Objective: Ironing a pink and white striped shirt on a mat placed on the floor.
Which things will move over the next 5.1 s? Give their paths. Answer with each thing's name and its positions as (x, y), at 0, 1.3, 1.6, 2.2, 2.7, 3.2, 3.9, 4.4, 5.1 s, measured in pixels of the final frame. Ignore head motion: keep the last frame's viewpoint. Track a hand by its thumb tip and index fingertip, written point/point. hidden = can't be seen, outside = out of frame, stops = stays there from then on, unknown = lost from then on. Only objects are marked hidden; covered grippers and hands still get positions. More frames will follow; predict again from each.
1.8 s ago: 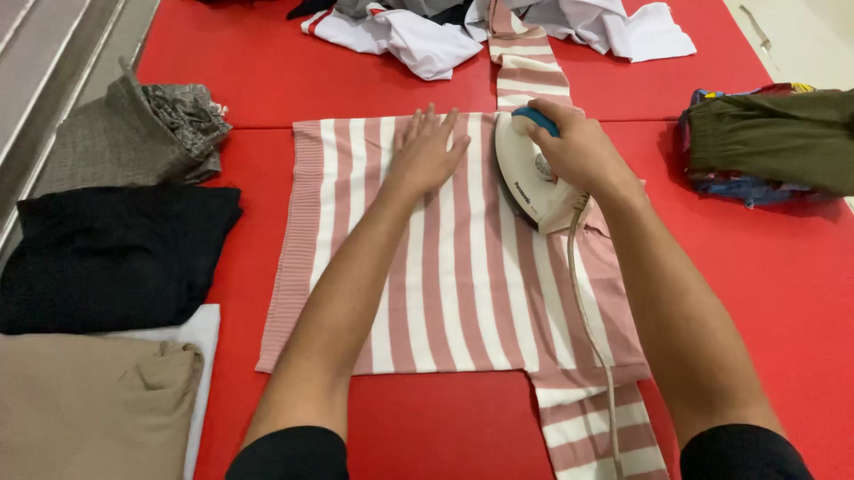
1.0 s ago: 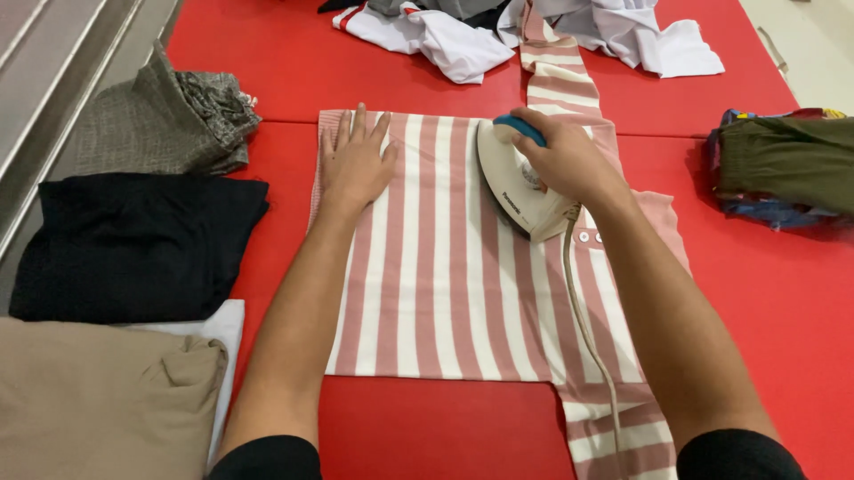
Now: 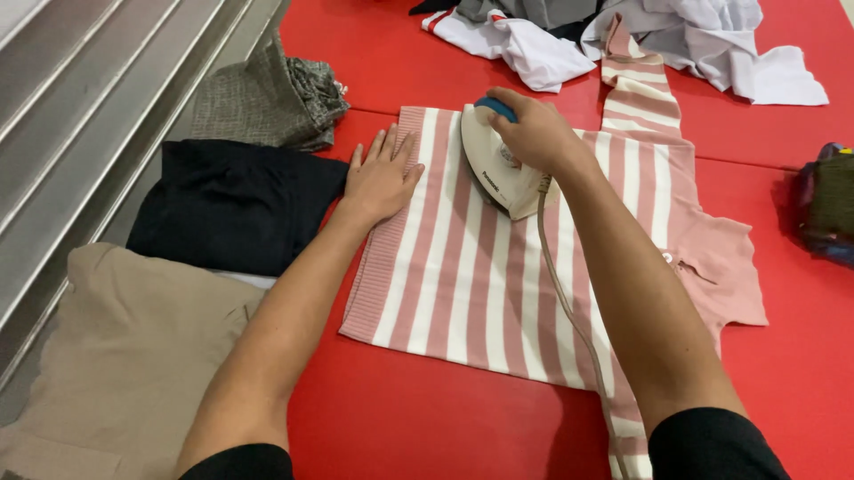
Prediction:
white iron with blue handle: (504, 160) (466, 260) (488, 329) (603, 304) (505, 377) (504, 370) (557, 372) (543, 337) (767, 323)
left hand: (420, 167)/(410, 131) (400, 151)/(405, 128) (416, 177)/(415, 146) (430, 269)/(406, 219) (386, 243)/(376, 202) (380, 245)/(369, 208) (383, 248)/(372, 211) (434, 277)/(416, 232) (516, 282)/(504, 229)
right hand: (489, 117)/(492, 90) (452, 218)/(444, 187) (477, 293)/(468, 249) (609, 260)/(617, 220) (480, 338)/(485, 289) (496, 336)/(490, 286) (548, 334)/(546, 287) (533, 300)/(530, 252) (804, 276)/(807, 236)

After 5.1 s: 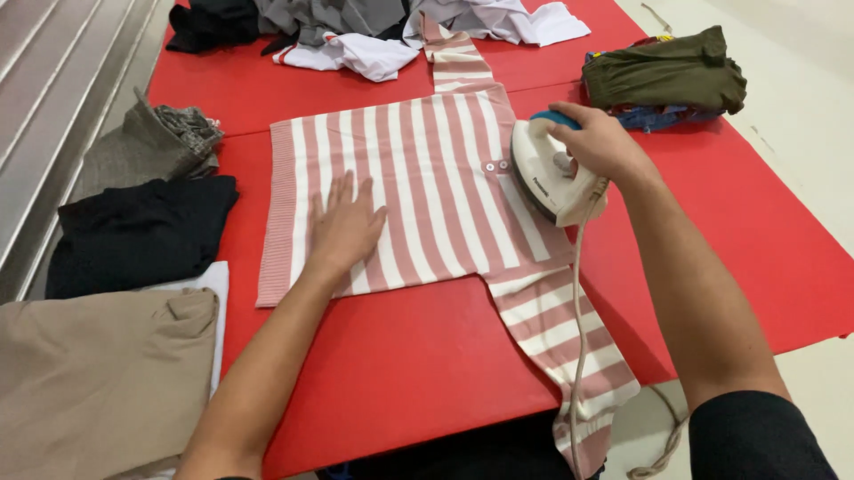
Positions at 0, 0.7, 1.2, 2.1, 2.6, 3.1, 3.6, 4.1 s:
white iron with blue handle: (554, 173) (631, 167) (616, 169) (618, 176) (615, 177) (590, 165) (570, 163) (558, 162)
left hand: (385, 209)/(366, 177) (565, 181)/(569, 169) (557, 177)/(548, 168) (550, 181)/(556, 172) (544, 166)/(548, 161) (545, 181)/(546, 177) (527, 180)/(525, 161) (522, 176)/(519, 157)
right hand: (548, 129)/(549, 108) (631, 128)/(636, 110) (613, 136)/(616, 116) (613, 143)/(617, 125) (612, 144)/(616, 125) (584, 132)/(588, 114) (562, 126)/(567, 112) (550, 127)/(554, 112)

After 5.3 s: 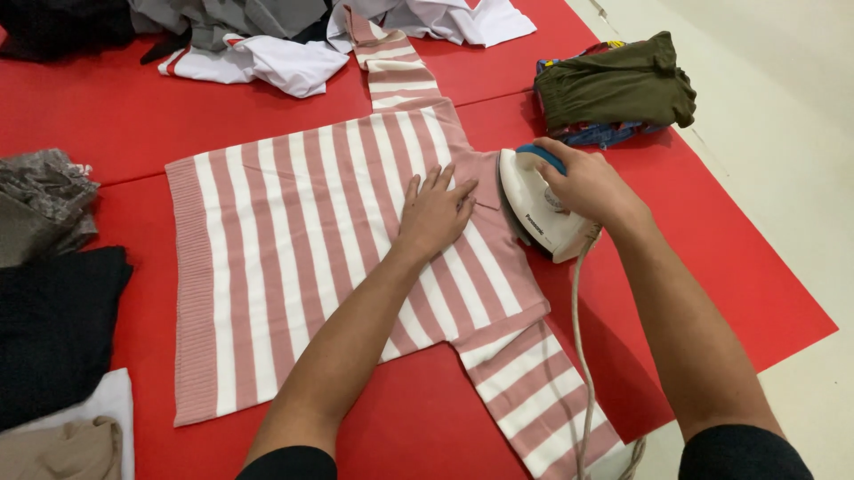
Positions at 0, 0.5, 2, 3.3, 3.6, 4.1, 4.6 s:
white iron with blue handle: (544, 201) (530, 173) (793, 218) (727, 293) stops
left hand: (472, 199)/(474, 180) (472, 197)/(474, 178) (725, 275)/(731, 213) (499, 224)/(489, 180) (393, 210)/(370, 164) (326, 195)/(298, 156) (312, 230)/(284, 189)
right hand: (535, 163)/(537, 139) (522, 134)/(525, 111) (773, 246)/(775, 253) (580, 227)/(592, 191) (449, 205)/(453, 166) (404, 188)/(414, 148) (404, 217)/(415, 174)

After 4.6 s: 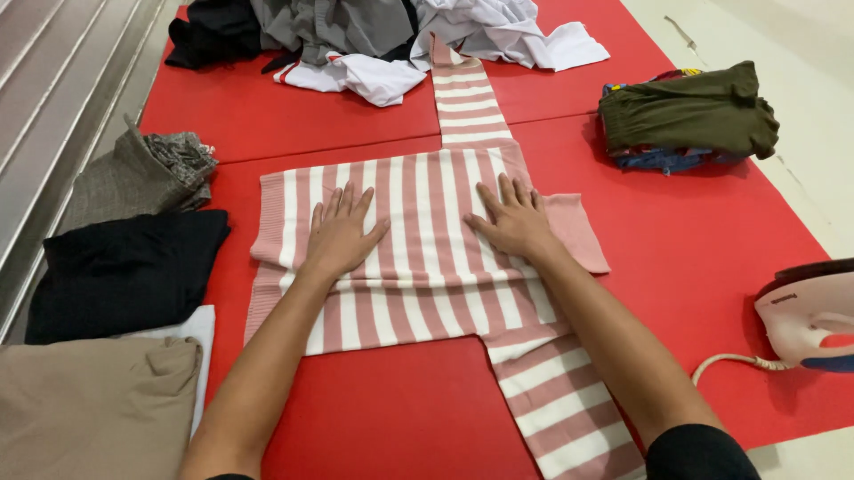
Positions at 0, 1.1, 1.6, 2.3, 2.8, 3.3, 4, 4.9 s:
white iron with blue handle: (811, 317) (811, 317) (811, 317) (811, 317) (811, 317) (811, 317) (811, 317) (760, 170)
pink and white striped shirt: (424, 247) (438, 294) (438, 323) (433, 330) (435, 334) (438, 312) stops
left hand: (387, 222)/(369, 188) (477, 231)/(468, 188) (477, 269)/(468, 224) (466, 190)/(466, 167) (474, 156)/(467, 130) (511, 150)/(501, 121) (812, 297)/(844, 234) (697, 251)/(746, 194)
right hand: (468, 220)/(481, 184) (476, 181)/(479, 155) (480, 221)/(479, 192) (477, 182)/(473, 163) (479, 163)/(481, 142) (523, 158)/(531, 129) outside (755, 209)/(771, 199)

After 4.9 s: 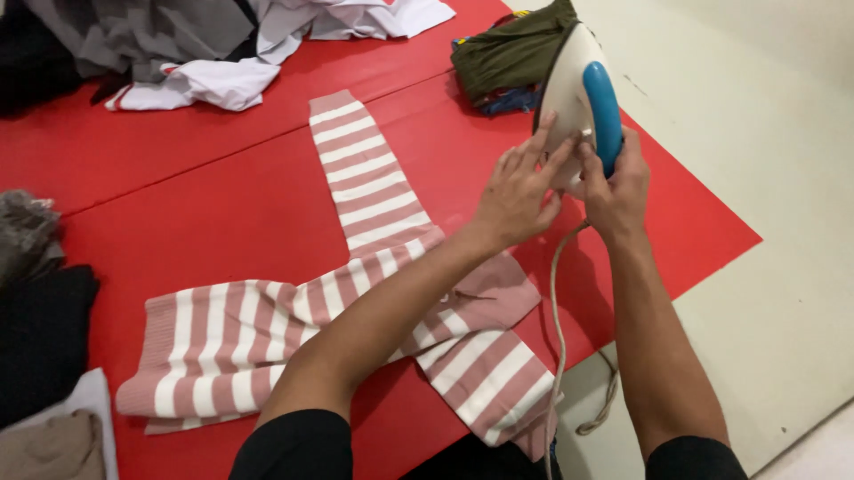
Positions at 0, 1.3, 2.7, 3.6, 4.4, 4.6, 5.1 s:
white iron with blue handle: (578, 109) (352, 196) (350, 190) (354, 195) (333, 137) (336, 143) (354, 193)
left hand: (554, 195)/(575, 134) (283, 199)/(270, 184) stops
right hand: (587, 145)/(598, 133) (333, 180)/(355, 169) (328, 177)/(353, 169) (337, 184)/(355, 171) (311, 115)/(342, 116) (315, 123)/(346, 125) (338, 182)/(351, 171)

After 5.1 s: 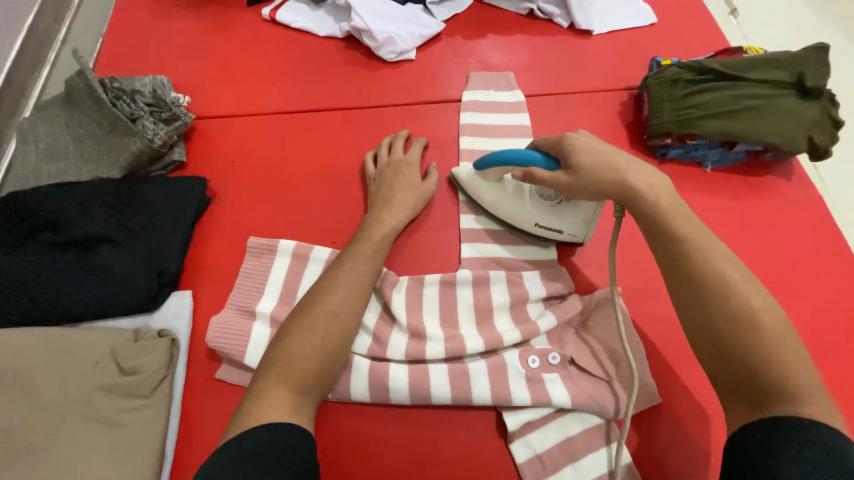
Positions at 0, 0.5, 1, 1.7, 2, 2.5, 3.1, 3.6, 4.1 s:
white iron with blue handle: (528, 197) (535, 241) (527, 169) (524, 114) (526, 163) (526, 232) (526, 193) (522, 135) (524, 131)
right hand: (518, 179)/(527, 167) (526, 230)/(523, 207) (513, 148)/(525, 134) (505, 84)/(530, 90) (513, 145)/(522, 135) (518, 221)/(512, 198) (516, 173)/(533, 161) (508, 104)/(531, 104) (504, 97)/(537, 113)

